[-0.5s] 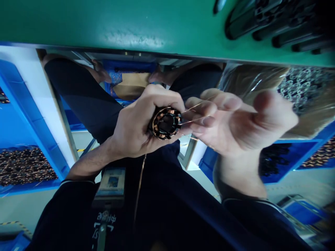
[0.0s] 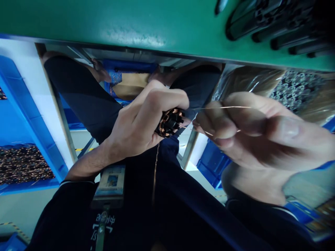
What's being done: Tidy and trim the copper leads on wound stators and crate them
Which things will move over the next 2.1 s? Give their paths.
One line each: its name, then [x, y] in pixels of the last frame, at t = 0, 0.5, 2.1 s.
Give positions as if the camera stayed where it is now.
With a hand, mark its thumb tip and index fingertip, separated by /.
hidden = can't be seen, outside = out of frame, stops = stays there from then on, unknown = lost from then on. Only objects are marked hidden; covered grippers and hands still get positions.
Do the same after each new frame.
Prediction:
copper-wound stator: [171, 123] [178, 132] [172, 115]
left hand: [187, 119]/[190, 110] [197, 141]/[193, 129] [164, 108]/[151, 167]

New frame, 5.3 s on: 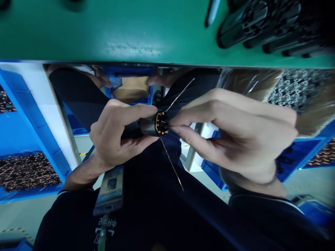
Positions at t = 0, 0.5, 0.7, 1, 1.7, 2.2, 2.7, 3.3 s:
copper-wound stator: [155, 124] [157, 123] [149, 112] [164, 101] [167, 110] [182, 111] [186, 118] [174, 129]
left hand: [169, 141]/[163, 110] [162, 128]/[155, 116] [162, 120]/[152, 108] [189, 117]/[160, 95] [155, 93]/[146, 86] [133, 126]/[120, 121] [172, 121]/[151, 127] [178, 151]/[176, 157]

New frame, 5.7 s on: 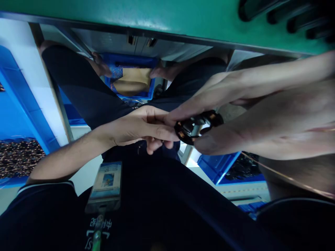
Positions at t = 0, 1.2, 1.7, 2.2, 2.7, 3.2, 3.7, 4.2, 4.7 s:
copper-wound stator: [198, 126] [194, 108] [144, 113] [51, 3] outside outside stops
copper-wound stator: hidden hidden hidden hidden hidden hidden [142, 90] [174, 83] [165, 84]
left hand: [185, 144]/[178, 142] [163, 129]/[158, 131] [155, 131]/[129, 87] [74, 19]/outside outside [80, 89]/[62, 79] unknown
right hand: [202, 129]/[230, 99] [194, 119]/[199, 88] [151, 114]/[148, 83] unknown

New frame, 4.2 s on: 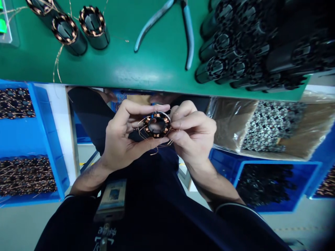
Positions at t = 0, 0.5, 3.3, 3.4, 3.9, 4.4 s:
copper-wound stator: [157, 125] [152, 124] [161, 128] [164, 130] [156, 133] [156, 130]
left hand: [171, 143]/[155, 113] [155, 126]/[159, 107] [161, 134]/[175, 115] [161, 135]/[175, 118] [164, 138]/[165, 126] [167, 134]/[164, 121]

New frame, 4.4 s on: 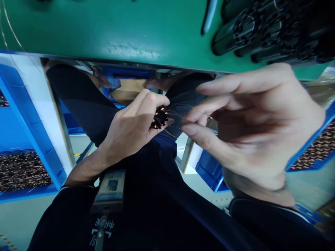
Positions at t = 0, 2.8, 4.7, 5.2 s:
copper-wound stator: [159, 117] [164, 128] [159, 137] [156, 120]
left hand: [173, 121]/[169, 105] [169, 121]/[159, 152] [167, 153]/[170, 127] [167, 141]/[168, 111]
right hand: [177, 138]/[206, 85] [184, 127]/[189, 141] unknown

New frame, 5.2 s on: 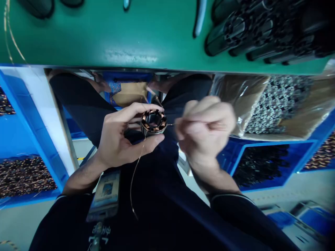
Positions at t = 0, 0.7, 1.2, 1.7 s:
copper-wound stator: [153, 123] [145, 128] [158, 130] [156, 130]
left hand: [165, 143]/[164, 113] [171, 139]/[159, 119] [168, 134]/[168, 117] [177, 140]/[165, 116]
right hand: [168, 131]/[163, 126] [209, 106]/[205, 126] [189, 125]/[181, 81] [172, 143]/[180, 131]

